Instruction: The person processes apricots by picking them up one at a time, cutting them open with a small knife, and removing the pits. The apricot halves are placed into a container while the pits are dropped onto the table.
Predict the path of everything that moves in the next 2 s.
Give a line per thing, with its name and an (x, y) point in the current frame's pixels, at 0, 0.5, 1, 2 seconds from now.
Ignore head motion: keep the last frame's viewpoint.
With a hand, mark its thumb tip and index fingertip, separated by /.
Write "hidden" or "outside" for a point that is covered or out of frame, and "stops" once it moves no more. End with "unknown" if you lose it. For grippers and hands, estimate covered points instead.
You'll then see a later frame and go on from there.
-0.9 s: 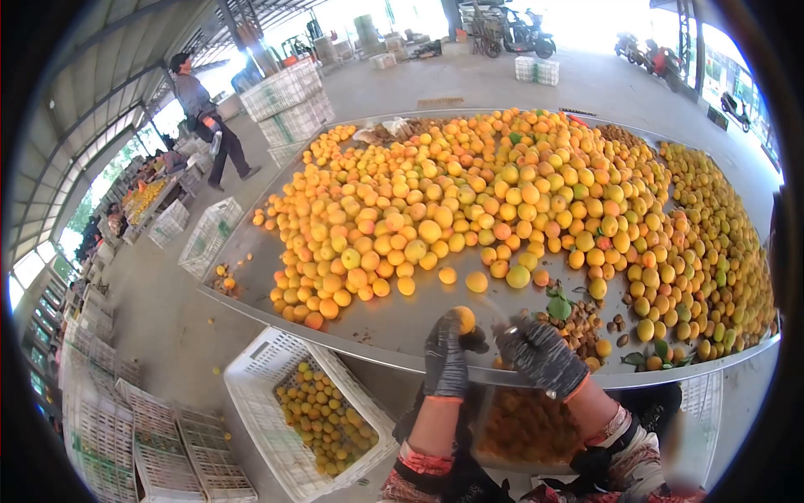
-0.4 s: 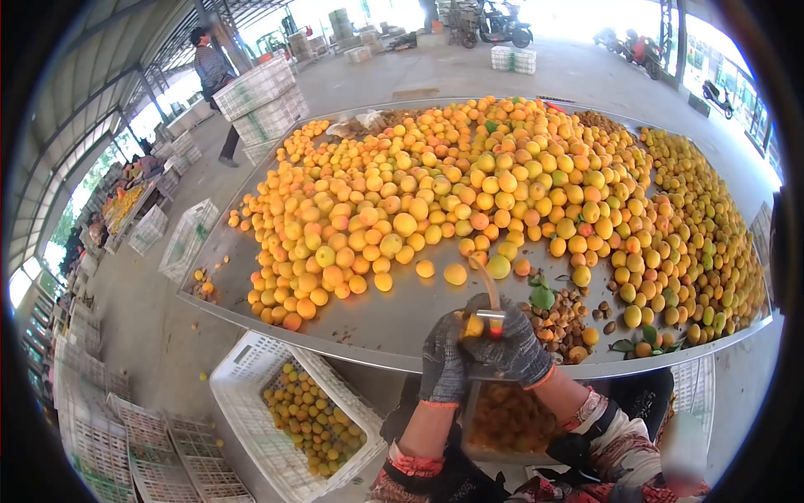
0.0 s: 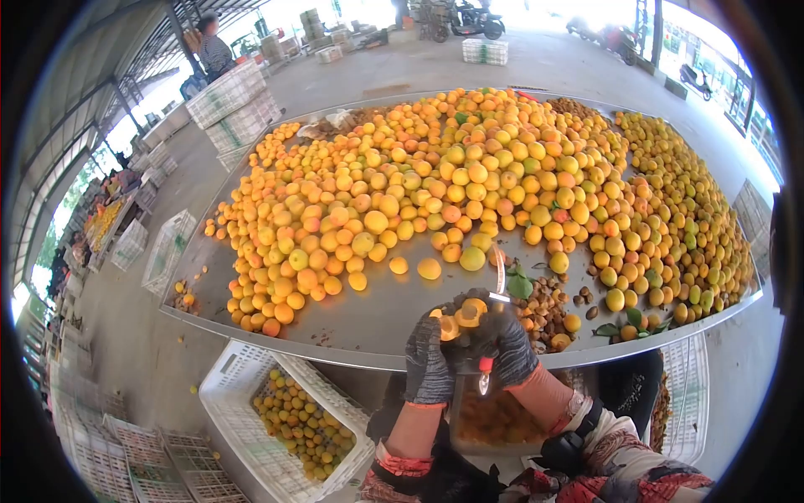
small curved knife: (499, 292) (584, 299) (553, 317) (572, 277)
orange apricot: (457, 318) (549, 317) (524, 320) (500, 330)
left hand: (429, 319)/(445, 309) (520, 366)/(521, 337) (520, 323)/(518, 314) (486, 321)/(491, 312)
right hand: (490, 303)/(475, 292) (575, 318)/(559, 302) (537, 338)/(532, 309) (546, 281)/(545, 255)

